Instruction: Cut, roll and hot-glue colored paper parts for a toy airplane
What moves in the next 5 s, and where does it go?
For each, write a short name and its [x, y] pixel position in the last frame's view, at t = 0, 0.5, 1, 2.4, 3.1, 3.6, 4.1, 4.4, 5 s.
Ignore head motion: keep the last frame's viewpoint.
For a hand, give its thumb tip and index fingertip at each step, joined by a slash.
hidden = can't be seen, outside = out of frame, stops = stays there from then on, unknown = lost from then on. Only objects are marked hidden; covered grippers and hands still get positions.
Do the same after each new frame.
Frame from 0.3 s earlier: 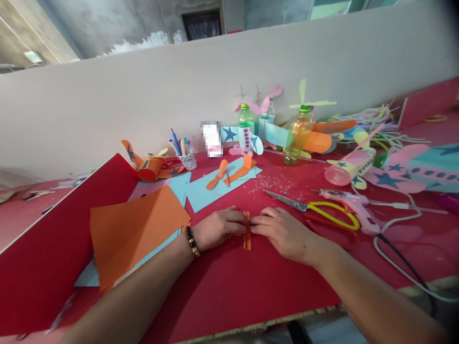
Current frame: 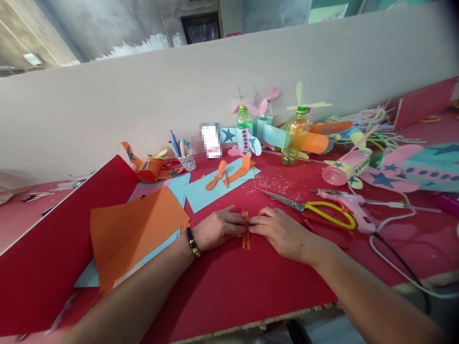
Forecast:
small orange paper strip: [246, 230] [246, 230] [245, 231] [245, 230] [246, 230] [245, 231] [244, 242] [243, 243] [244, 248]
left hand: [241, 236]/[249, 235] [243, 235]/[248, 233] [243, 230]/[246, 232] [245, 230]/[249, 234] [242, 230]/[241, 231] [237, 231]/[240, 234] [233, 241]/[240, 244] [231, 247]/[241, 249] [231, 249]/[237, 250]
right hand: [264, 233]/[247, 232] [263, 234]/[245, 233] [264, 236]/[246, 235] [266, 236]/[246, 236] [250, 237]/[252, 237] [259, 235]/[251, 237] [259, 244]/[252, 244] [258, 247]/[253, 249] [259, 250]/[252, 252]

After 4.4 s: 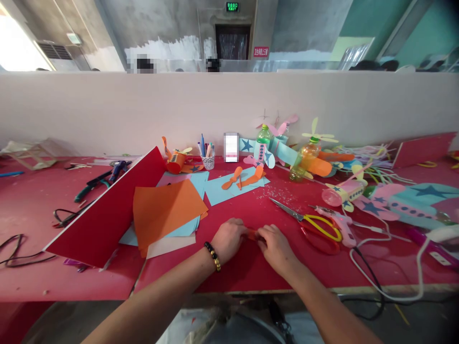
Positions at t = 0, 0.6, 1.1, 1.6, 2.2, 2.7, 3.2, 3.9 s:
small orange paper strip: [252, 234] [251, 238] [250, 208] [250, 201] [246, 204] stops
left hand: [242, 235]/[250, 238] [241, 237]/[246, 239] [254, 210]/[247, 211] [247, 202]/[245, 199] [243, 197]/[245, 201] [243, 198]/[244, 200] [243, 201]/[242, 200] [238, 196]/[241, 197]
right hand: [262, 240]/[258, 240] [263, 242]/[258, 242] [255, 218]/[253, 217] [251, 194]/[250, 196] [249, 195]/[247, 197] [247, 196]/[246, 199] [247, 199]/[247, 200] [250, 197]/[250, 197]

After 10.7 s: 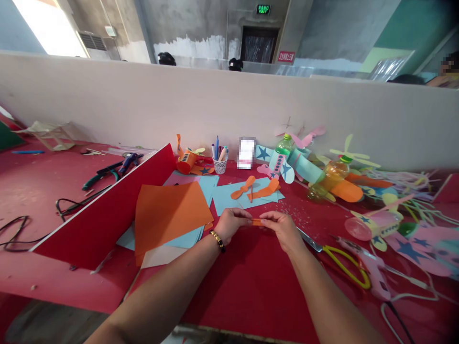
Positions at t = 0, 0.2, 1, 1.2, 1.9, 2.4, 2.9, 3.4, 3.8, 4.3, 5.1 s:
small orange paper strip: [256, 222] [256, 223] [254, 235] [256, 237] [261, 232] [260, 235] [265, 241] [263, 245] stops
pink hot glue gun: [369, 264] [369, 264] [369, 264] [369, 264] [369, 264] [369, 264] [369, 264] [370, 263] [378, 265] [334, 255] [291, 237]
left hand: [254, 222]/[251, 219] [254, 222]/[251, 219] [253, 239]/[252, 227] [254, 241]/[254, 230] [255, 249]/[265, 248] [259, 250]/[264, 258] [265, 258]/[269, 262] [263, 259]/[265, 259] [264, 261]/[268, 257] [263, 262]/[268, 247] [263, 261]/[265, 240]
right hand: [260, 220]/[261, 217] [260, 221]/[260, 216] [261, 223]/[261, 219] [261, 225]/[261, 219] [265, 233]/[260, 226] [264, 233]/[260, 232] [272, 230]/[269, 223] [372, 275]/[380, 288] [378, 276]/[378, 278] [333, 268]/[321, 257] [290, 250]/[289, 230]

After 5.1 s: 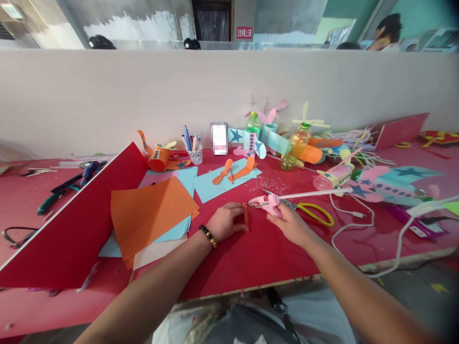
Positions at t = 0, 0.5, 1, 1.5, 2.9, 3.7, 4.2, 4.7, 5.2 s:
pink hot glue gun: [269, 204] [266, 201] [267, 210] [269, 218] [267, 200] [319, 199] [323, 202] stops
left hand: [249, 230]/[249, 213] [249, 230]/[248, 212] [249, 230]/[249, 213] [250, 229]/[248, 215] [249, 235]/[247, 216] [248, 233]/[247, 216] [249, 234]/[248, 216] [245, 220]/[249, 218] [236, 219]/[245, 220]
right hand: [270, 214]/[267, 198] [268, 212]/[263, 197] [272, 222]/[266, 210] [276, 230]/[268, 220] [270, 211]/[266, 203] [323, 205]/[324, 205] [248, 201]/[240, 201] [255, 204]/[250, 207] [260, 212]/[254, 215]

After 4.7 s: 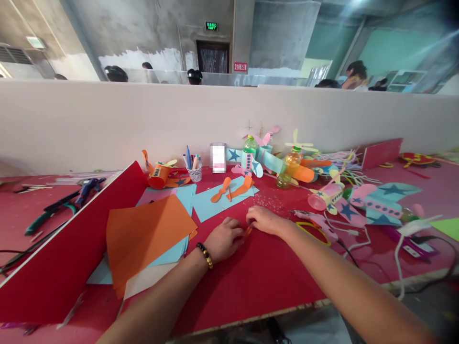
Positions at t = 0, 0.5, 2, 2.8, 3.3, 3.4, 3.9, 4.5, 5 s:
small orange paper strip: [247, 232] [247, 237] [246, 243] [243, 224] [237, 217] stops
left hand: [245, 241]/[248, 238] [235, 239]/[244, 241] [234, 247]/[244, 250] [238, 229]/[242, 228] [235, 219]/[238, 218] [234, 218]/[238, 217] [233, 216]/[234, 216] stops
right hand: [253, 223]/[249, 226] [259, 232]/[253, 235] [262, 244]/[259, 249] [253, 221]/[247, 224] [241, 216]/[239, 216] [240, 215]/[238, 216] [244, 213]/[242, 215] stops

